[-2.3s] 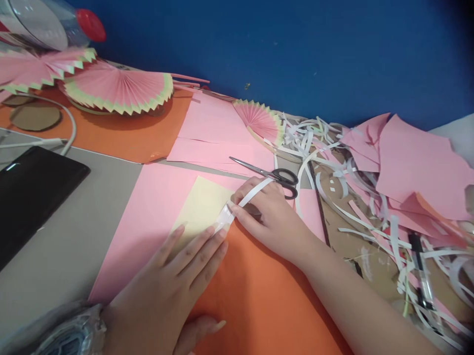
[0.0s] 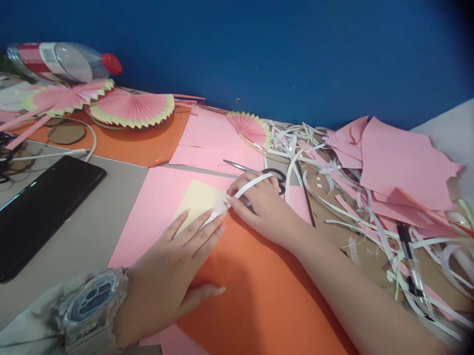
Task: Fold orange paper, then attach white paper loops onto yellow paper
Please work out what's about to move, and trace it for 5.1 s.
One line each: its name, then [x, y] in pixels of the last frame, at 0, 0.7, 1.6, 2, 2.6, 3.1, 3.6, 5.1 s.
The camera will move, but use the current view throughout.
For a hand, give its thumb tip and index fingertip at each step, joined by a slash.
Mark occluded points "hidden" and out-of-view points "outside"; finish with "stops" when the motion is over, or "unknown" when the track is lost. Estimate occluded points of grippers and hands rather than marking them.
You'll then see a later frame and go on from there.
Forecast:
orange paper sheet with taped edge: [252, 291] [253, 283] [253, 286] [254, 286] [253, 285] [252, 286] [252, 304] [274, 288]
long white paper strip: [252, 183] [251, 183] [249, 187] [248, 183] [246, 185] [245, 184] [259, 184] [267, 178]
right hand: [231, 198]/[231, 199] [230, 195]/[232, 198] [230, 197]/[228, 201] [227, 195]/[230, 198] [227, 194]/[229, 199] [227, 194]/[230, 200] [239, 193]/[236, 198] [271, 209]/[247, 205]

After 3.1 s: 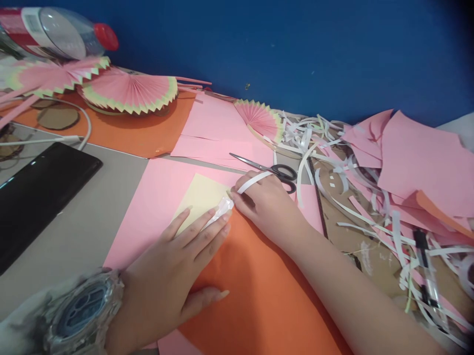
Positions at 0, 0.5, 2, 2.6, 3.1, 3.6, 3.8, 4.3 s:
orange paper sheet with taped edge: [259, 294] [261, 317] [290, 305] [283, 301] [289, 304] [286, 297] stops
black-handled scissors: [267, 169] [267, 169] [267, 169] [268, 169] [305, 160] [326, 199] [320, 210] [318, 213]
long white paper strip: [253, 180] [272, 183] [285, 176] [282, 175] [278, 172] [270, 167] [267, 165] [266, 167]
left hand: [224, 287]/[232, 229] [209, 236]/[214, 199] [260, 205]/[255, 221] [260, 204]/[253, 223] [263, 210]/[244, 223] unknown
right hand: [234, 191]/[236, 197] [249, 191]/[245, 197] [291, 215]/[260, 206] [289, 178]/[285, 174] [325, 168]/[320, 164] [359, 219]/[353, 221] [355, 231]/[369, 239] [346, 236]/[360, 235]

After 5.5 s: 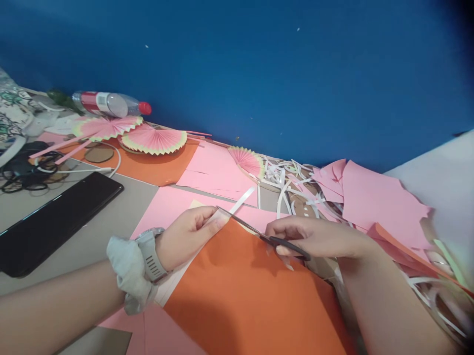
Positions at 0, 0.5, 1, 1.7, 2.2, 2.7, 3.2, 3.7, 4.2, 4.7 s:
orange paper sheet with taped edge: [248, 291] [246, 298] [241, 295] [235, 305] [230, 292] [232, 276] [231, 272] stops
black-handled scissors: [264, 237] [263, 238] [252, 225] [242, 219] [250, 240] [248, 237] stops
long white paper strip: [242, 200] [248, 210] [237, 196] [230, 188] [239, 206] [241, 203] stops
left hand: [229, 218]/[215, 233] [231, 224]/[227, 239] [225, 208]/[224, 218] [218, 197]/[213, 213] [227, 220]/[220, 235] [228, 216]/[215, 235] [227, 217]/[219, 236] [228, 215]/[223, 235] [228, 216]/[222, 235] [227, 215]/[219, 234]
right hand: [276, 255]/[282, 253] [273, 259]/[283, 252] [259, 241]/[261, 241] [247, 236]/[251, 243] [261, 255]/[245, 257] [257, 249]/[249, 255] [256, 260]/[247, 257] [252, 253]/[252, 253] [255, 248]/[252, 254] [254, 247]/[245, 256]

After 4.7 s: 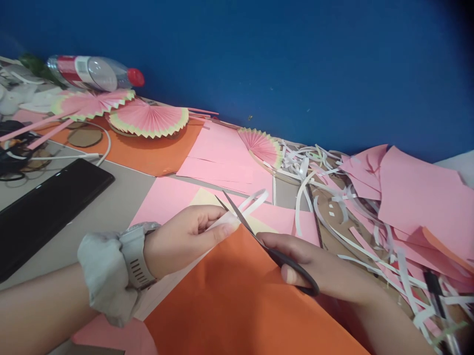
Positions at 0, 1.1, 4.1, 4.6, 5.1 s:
orange paper sheet with taped edge: [241, 301] [239, 299] [236, 327] [233, 329] [230, 331]
black-handled scissors: [264, 247] [264, 245] [274, 190] [248, 179] [250, 177]
long white paper strip: [255, 202] [254, 203] [236, 198] stops
left hand: [239, 220]/[228, 244] [238, 219]/[217, 240] [233, 224]/[240, 211] unknown
right hand: [279, 273]/[259, 268] [269, 268]/[271, 267] [286, 202]/[294, 209] [261, 185]/[261, 187] [243, 185]/[233, 202]

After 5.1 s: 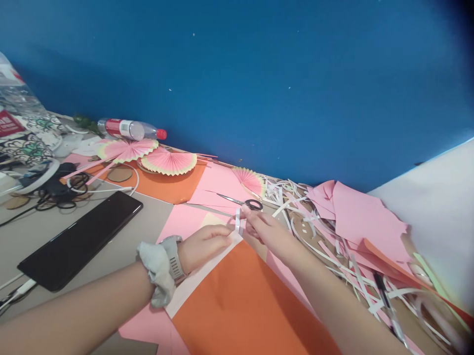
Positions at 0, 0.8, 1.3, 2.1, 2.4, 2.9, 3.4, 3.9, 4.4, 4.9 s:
orange paper sheet with taped edge: [241, 304] [243, 299] [239, 294] [244, 293] stops
long white paper strip: [238, 219] [260, 213] [269, 225] [266, 239] [279, 255] [277, 247] [278, 225] [275, 222] [268, 217] [250, 214]
left hand: [243, 239]/[246, 231] [228, 227]/[230, 209] [234, 239]/[243, 230] [235, 239]/[237, 250] [235, 236]/[240, 245] [237, 238]/[239, 245] [237, 233]/[236, 247] [237, 232]/[236, 248] [237, 232]/[236, 247] [234, 227]/[229, 246]
right hand: [242, 209]/[235, 221] [279, 198]/[271, 205] [254, 234]/[243, 237] [244, 236]/[231, 224] [244, 234]/[245, 226] [245, 227]/[248, 226] [257, 225]/[254, 227] [256, 223]/[254, 228] [248, 230]/[254, 234] [240, 228]/[240, 243]

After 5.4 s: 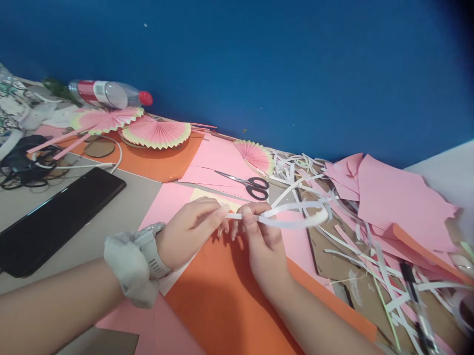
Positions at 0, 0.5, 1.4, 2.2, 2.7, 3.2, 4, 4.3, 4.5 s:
orange paper sheet with taped edge: [236, 296] [256, 315] [297, 304] [270, 258] [270, 263] stops
long white paper strip: [293, 217] [288, 202] [222, 215] [204, 233] stops
pale yellow paper: [201, 194] [212, 202] [220, 203] stops
left hand: [229, 210]/[228, 234] [223, 234]/[221, 222] [210, 312]/[224, 253] [199, 315]/[212, 248] [201, 313]/[210, 247] [202, 312]/[209, 248] [202, 312]/[209, 247] [201, 309]/[207, 246] [198, 310]/[205, 249]
right hand: [246, 212]/[243, 221] [250, 205]/[250, 217] [231, 226]/[232, 237] [220, 233]/[218, 242] stops

